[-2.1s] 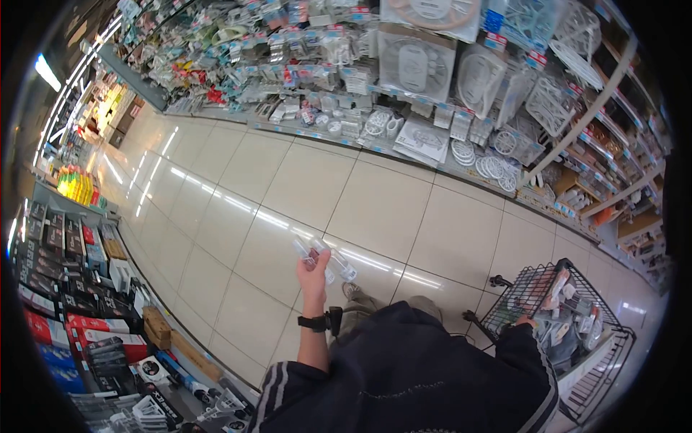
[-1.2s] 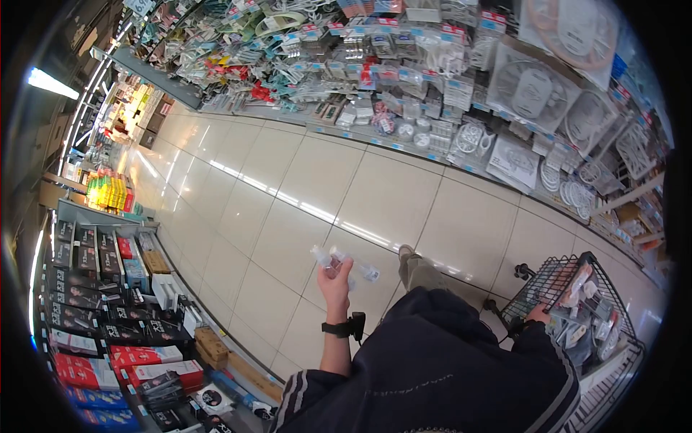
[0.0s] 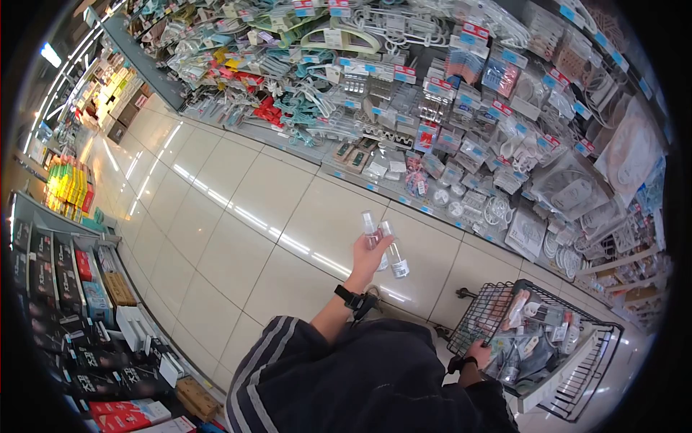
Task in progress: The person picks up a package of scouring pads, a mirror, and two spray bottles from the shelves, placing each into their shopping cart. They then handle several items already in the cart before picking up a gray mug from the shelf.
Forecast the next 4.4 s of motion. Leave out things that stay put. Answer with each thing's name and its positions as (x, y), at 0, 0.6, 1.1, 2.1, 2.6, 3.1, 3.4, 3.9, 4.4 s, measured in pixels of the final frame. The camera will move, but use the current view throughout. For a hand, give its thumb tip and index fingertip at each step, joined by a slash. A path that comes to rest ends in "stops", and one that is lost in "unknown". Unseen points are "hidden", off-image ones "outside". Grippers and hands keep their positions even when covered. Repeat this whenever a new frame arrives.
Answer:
clear spray bottles: (384, 246) (336, 268) (253, 297) (203, 275) (219, 296) (254, 315) (269, 299) hidden hidden
black wire shopping cart: (537, 344) (504, 343) (475, 336) (385, 317) (332, 311) (317, 298) (319, 295) (319, 293) (325, 290)
gray mug with white handle: hidden hidden hidden (119, 301) (119, 301) (119, 301) (119, 301) (121, 304) (77, 332)
left hand: (390, 238)/(385, 233) (341, 265)/(338, 258) (259, 296)/(256, 290) (206, 279)/(205, 270) (220, 297)/(224, 291) (256, 310)/(260, 302) (271, 312)/(270, 295) (266, 283)/(266, 268) (260, 291)/(260, 291)
right hand: (483, 341)/(485, 347) (437, 343)/(445, 347) (399, 347)/(412, 346) (302, 338)/(317, 338) (260, 340)/(272, 338) (267, 345)/(279, 341) (275, 346)/(288, 346) (281, 352)/(291, 357) (284, 353)/(293, 356)

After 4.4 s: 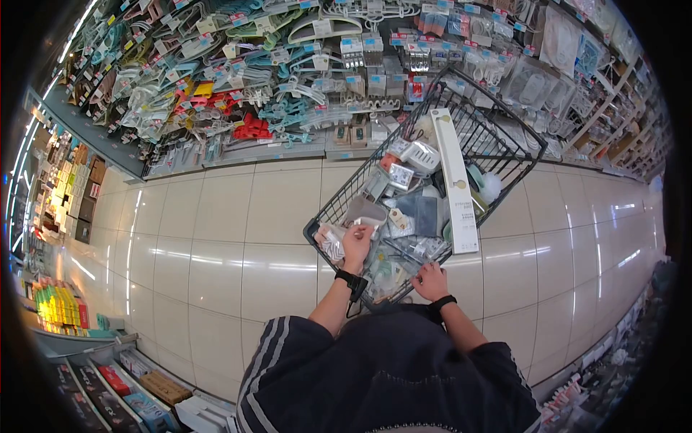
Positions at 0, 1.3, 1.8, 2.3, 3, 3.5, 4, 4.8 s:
gray mug with white handle: (364, 214) (332, 202) (349, 218) (242, 279) hidden hidden hidden (213, 381)
gray cloth packs with white cards: (414, 214) (410, 205) (427, 199) (416, 210) (324, 292) (313, 313) (322, 320) (309, 332)
left hand: (369, 227)/(367, 229) (335, 256)/(327, 262) (326, 275)/(317, 280) (334, 261)/(328, 263) (360, 245)/(365, 241) (362, 252)/(358, 238) (362, 252)/(359, 241) (347, 255)/(349, 248)
right hand: (413, 280)/(420, 280) (408, 246)/(427, 229) (419, 226)/(431, 206) (427, 225)/(436, 210) (414, 242)/(422, 226) (427, 241)/(414, 228) (422, 246)/(413, 236) (411, 256)/(405, 246)

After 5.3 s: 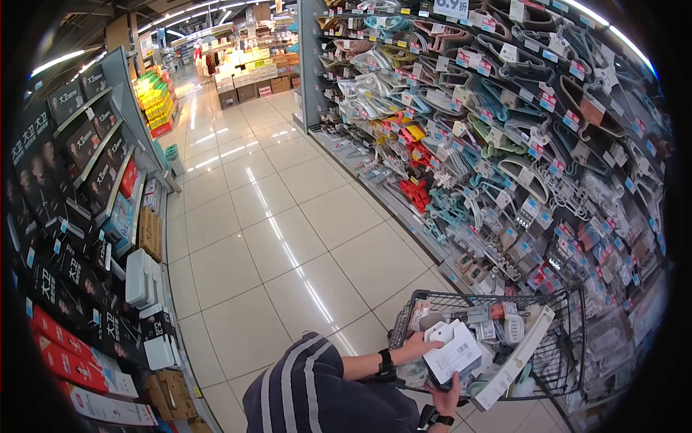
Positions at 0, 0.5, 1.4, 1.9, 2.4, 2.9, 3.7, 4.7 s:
black wire shopping cart: (497, 346) (497, 346) (497, 346) (497, 346) (497, 346) (490, 352) (487, 374) (483, 389)
gray mug with white handle: (430, 323) (430, 326) (429, 324) (424, 327) (402, 327) (411, 325) (450, 328) hidden
gray cloth packs with white cards: (452, 354) (452, 355) (452, 359) (449, 359) (422, 350) (427, 354) (425, 352) (420, 377)
left hand: (441, 344)/(441, 340) (444, 346)/(442, 341) (440, 337)/(440, 346) (439, 347)/(437, 349) (408, 349)/(405, 347) (414, 345)/(411, 343) (438, 328)/(434, 334) (439, 355)/(434, 355)
right hand: (458, 374)/(450, 369) (455, 375)/(451, 370) (460, 377)/(458, 370) (458, 376)/(457, 371) (433, 369)/(435, 367) (422, 391)/(426, 394) (414, 417)/(414, 421) outside

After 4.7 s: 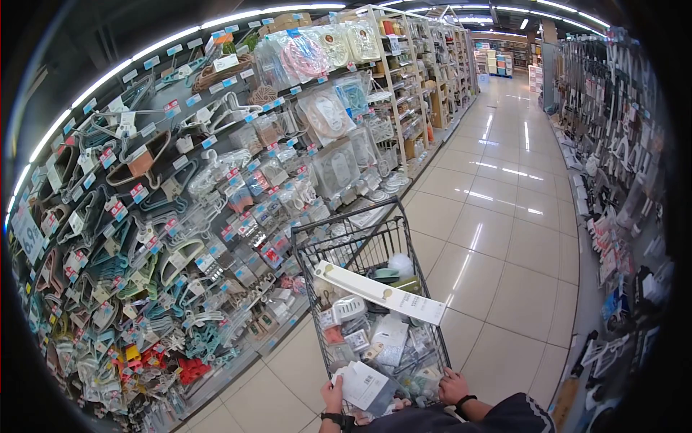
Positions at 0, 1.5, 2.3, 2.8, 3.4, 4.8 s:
black wire shopping cart: (373, 319) (412, 217) (428, 163) (436, 140) (440, 122) (452, 100)
gray cloth packs with white cards: (365, 388) (407, 300) (417, 235) (422, 201) (430, 176) (445, 140)
left hand: (339, 377)/(340, 380) (388, 281)/(389, 284) (404, 213)/(404, 216) (412, 180)/(411, 183) (421, 156)/(420, 159) (439, 125)/(437, 129)
right hand: (441, 389)/(442, 387) (470, 289)/(471, 289) (468, 229)/(468, 230) (459, 202)/(462, 204) (458, 173)/(460, 175) (466, 135)/(468, 137)

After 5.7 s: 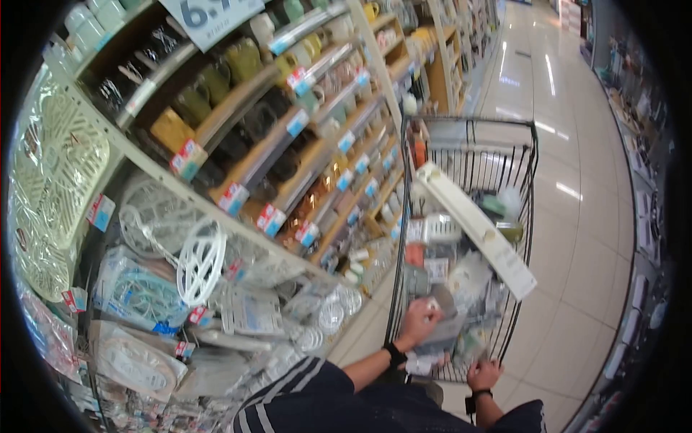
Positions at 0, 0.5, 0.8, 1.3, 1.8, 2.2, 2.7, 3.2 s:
black wire shopping cart: (460, 258) (459, 254) (464, 259) (461, 275) (459, 279) stops
gray mug with white handle: (438, 302) (448, 304) (452, 304) (417, 295) (280, 285) (285, 306) (272, 321) (277, 322)
gray cloth packs with white cards: (435, 330) (448, 331) (456, 330) stops
left hand: (437, 316)/(438, 313) (451, 318)/(450, 313) (453, 313)/(450, 309) (410, 293)/(404, 278) (273, 326)/(259, 289) (248, 331)/(250, 300) (244, 341)/(243, 317) (248, 339)/(249, 321)
right hand: (476, 365)/(478, 369) (479, 365)/(481, 367) (479, 369)/(482, 370) (477, 377)/(480, 377) (475, 377)/(477, 378) (475, 378)/(478, 378) (479, 379)/(483, 378) (489, 377)/(492, 376)

